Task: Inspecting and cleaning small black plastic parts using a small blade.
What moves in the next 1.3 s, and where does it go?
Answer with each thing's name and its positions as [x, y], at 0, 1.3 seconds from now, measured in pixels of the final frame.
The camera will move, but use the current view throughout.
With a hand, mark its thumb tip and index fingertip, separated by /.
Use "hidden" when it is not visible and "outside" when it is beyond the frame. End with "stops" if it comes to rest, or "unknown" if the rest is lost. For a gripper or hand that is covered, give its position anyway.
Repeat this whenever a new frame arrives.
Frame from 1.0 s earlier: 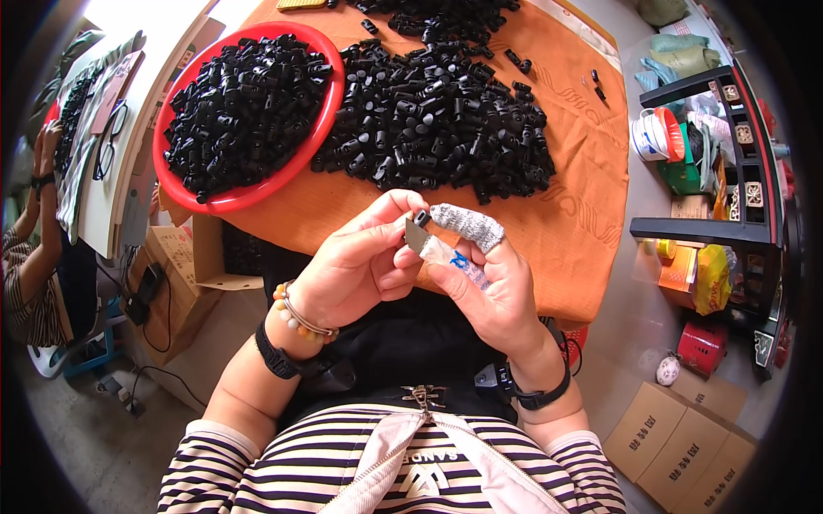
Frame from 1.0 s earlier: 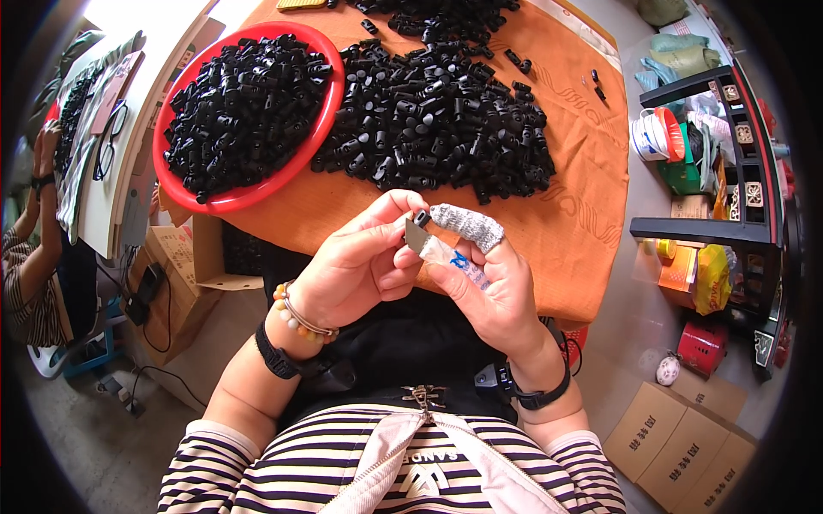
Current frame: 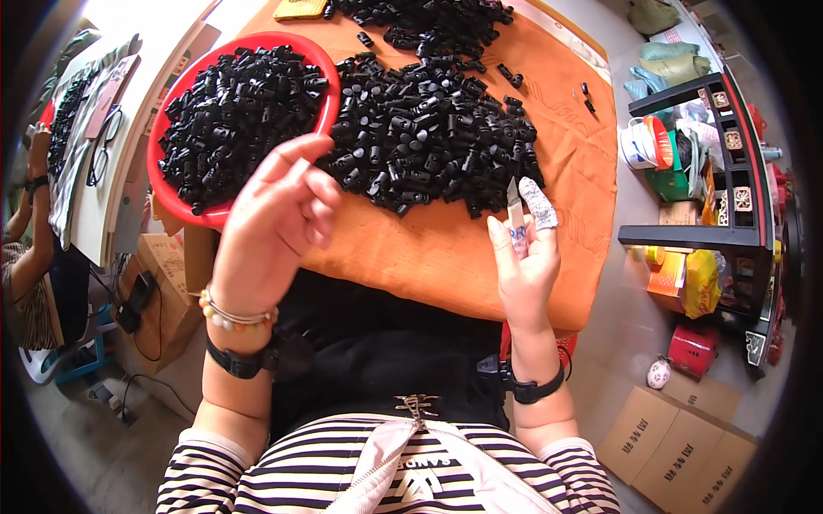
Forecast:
small blade with tape-wrapped handle: [516, 220] [445, 248]
left hand: [295, 170]/[324, 141] [406, 235]/[429, 231]
right hand: [496, 227]/[519, 190] [426, 268]/[459, 194]

